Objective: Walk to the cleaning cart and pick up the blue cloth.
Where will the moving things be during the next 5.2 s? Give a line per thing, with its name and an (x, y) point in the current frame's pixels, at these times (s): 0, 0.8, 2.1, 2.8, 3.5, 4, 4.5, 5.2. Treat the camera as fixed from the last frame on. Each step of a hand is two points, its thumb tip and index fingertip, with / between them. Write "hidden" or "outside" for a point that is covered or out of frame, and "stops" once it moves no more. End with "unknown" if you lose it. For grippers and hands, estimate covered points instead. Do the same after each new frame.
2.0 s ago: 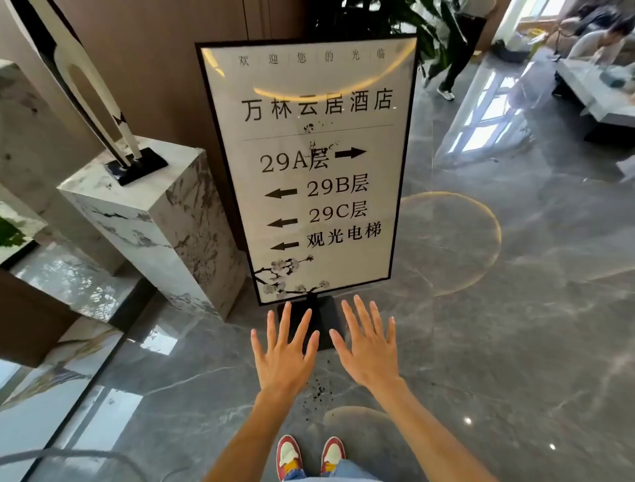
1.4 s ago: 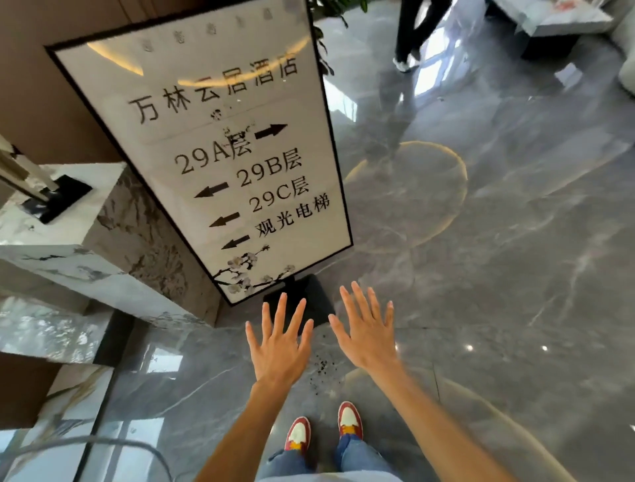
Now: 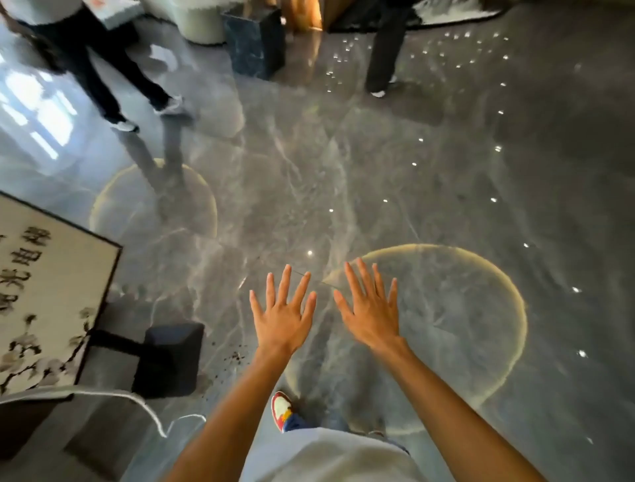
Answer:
left hand: (314, 295)/(303, 270) (610, 387)/(608, 352) outside outside outside unknown
right hand: (337, 293)/(350, 263) outside outside outside unknown

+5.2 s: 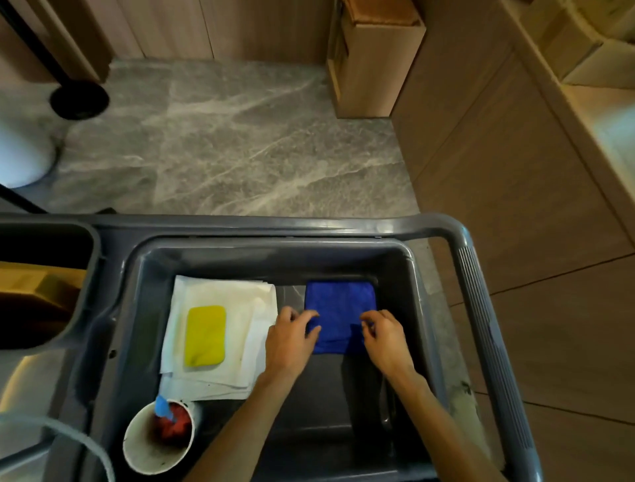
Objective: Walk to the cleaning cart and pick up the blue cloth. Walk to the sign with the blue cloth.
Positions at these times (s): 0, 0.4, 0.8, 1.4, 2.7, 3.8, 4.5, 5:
blue cloth: (340, 315) (336, 316) (339, 317) (338, 310) (358, 236) outside (34, 165) outside
left hand: (319, 327)/(313, 313) (318, 319)/(313, 297) (313, 318)/(306, 295) (309, 309)/(306, 298) (305, 221)/(303, 214) outside outside unknown
right hand: (364, 324)/(361, 318) (340, 320)/(341, 301) (364, 325)/(360, 309) (366, 300)/(360, 297) (404, 228)/(402, 215) outside (130, 68)/(125, 55) outside

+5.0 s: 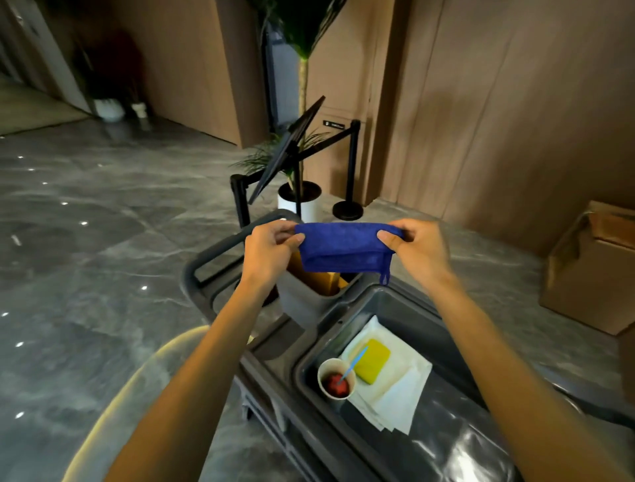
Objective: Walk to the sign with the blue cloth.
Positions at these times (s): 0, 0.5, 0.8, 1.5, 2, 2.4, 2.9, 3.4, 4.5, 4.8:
blue cloth: (344, 246) (208, 308) (111, 360) outside outside hidden hidden hidden hidden hidden
left hand: (299, 238)/(304, 230) (148, 311)/(151, 303) (35, 386)/(35, 375) outside unknown
right hand: (382, 235)/(379, 232) (243, 287)/(244, 277) (151, 327)/(155, 317) outside outside unknown

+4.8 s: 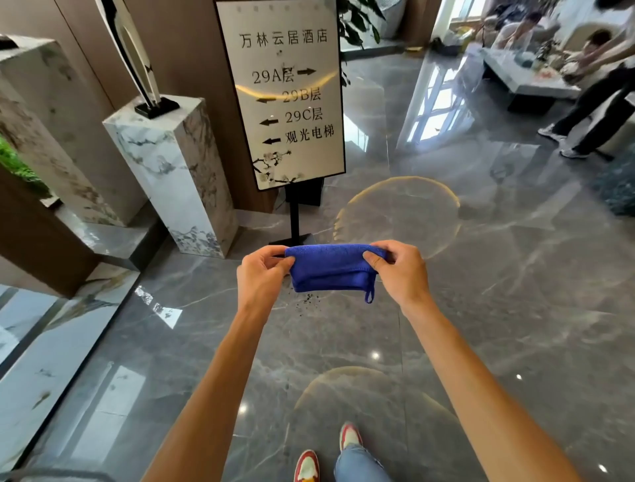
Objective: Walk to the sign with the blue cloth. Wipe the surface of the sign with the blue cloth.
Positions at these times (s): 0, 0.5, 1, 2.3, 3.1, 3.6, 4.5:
blue cloth: (333, 268) (349, 194) (353, 159) (291, 104) (313, 88) (330, 61) (313, 38)
left hand: (289, 259)/(293, 249) (314, 189)/(317, 179) (321, 156)/(325, 146) (276, 95)/(277, 91) (307, 75)/(310, 67) (267, 62)/(266, 46) (238, 68)/(228, 53)
right hand: (367, 254)/(365, 250) (373, 183)/(373, 180) (371, 148)/(372, 143) (303, 91)/(314, 94) (320, 81)/(309, 88) (342, 51)/(329, 52) (306, 49)/(315, 29)

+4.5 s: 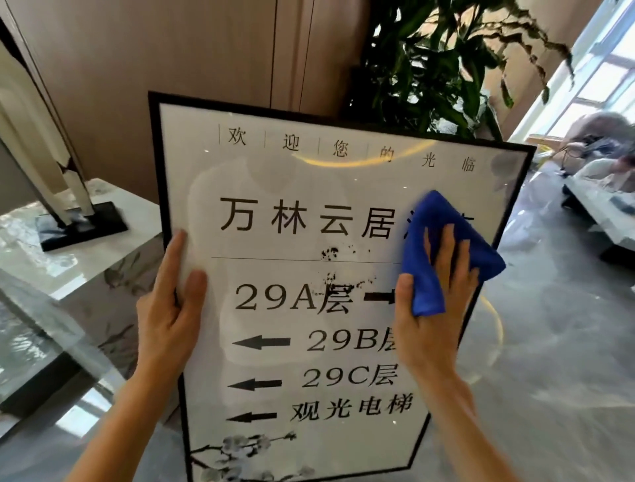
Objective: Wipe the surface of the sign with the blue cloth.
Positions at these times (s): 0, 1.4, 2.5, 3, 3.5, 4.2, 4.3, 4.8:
blue cloth: (443, 250) (381, 266) (246, 201) (450, 199) (331, 250) (371, 291) (409, 279) (435, 284)
left hand: (198, 274)/(179, 233) (196, 275)/(174, 235) (201, 282)/(184, 241) (200, 279)/(185, 238) (197, 283)/(175, 247) (193, 275)/(177, 239) (191, 277)/(175, 243) (185, 310)/(180, 282)
right hand: (412, 270)/(456, 229) (353, 281)/(366, 237) (218, 244)/(207, 189) (433, 207)/(454, 161) (299, 278)/(313, 233) (347, 316)/(351, 280) (386, 302)/(392, 266) (413, 299)/(423, 266)

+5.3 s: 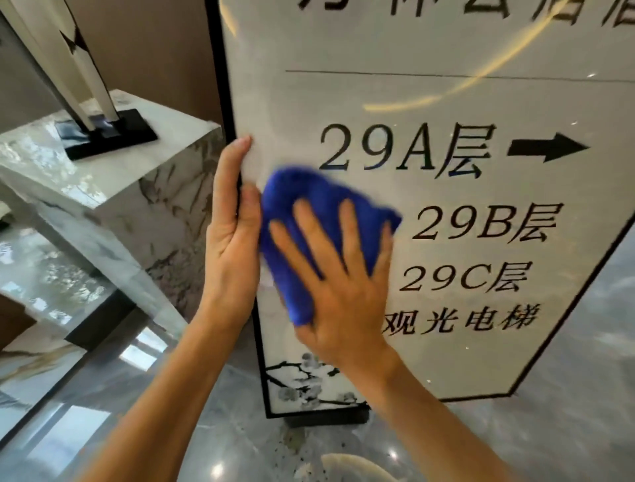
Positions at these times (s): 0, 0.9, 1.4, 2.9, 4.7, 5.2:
blue cloth: (322, 231) (575, 232) (313, 325) (324, 378) hidden (291, 370)
left hand: (250, 188)/(255, 142) (254, 239)/(254, 199) (253, 244)/(252, 206) (257, 274)/(250, 241) unknown
right hand: (282, 276)/(286, 219) (533, 247)/(567, 200) (276, 357)/(279, 312) (316, 397)/(311, 361) unknown

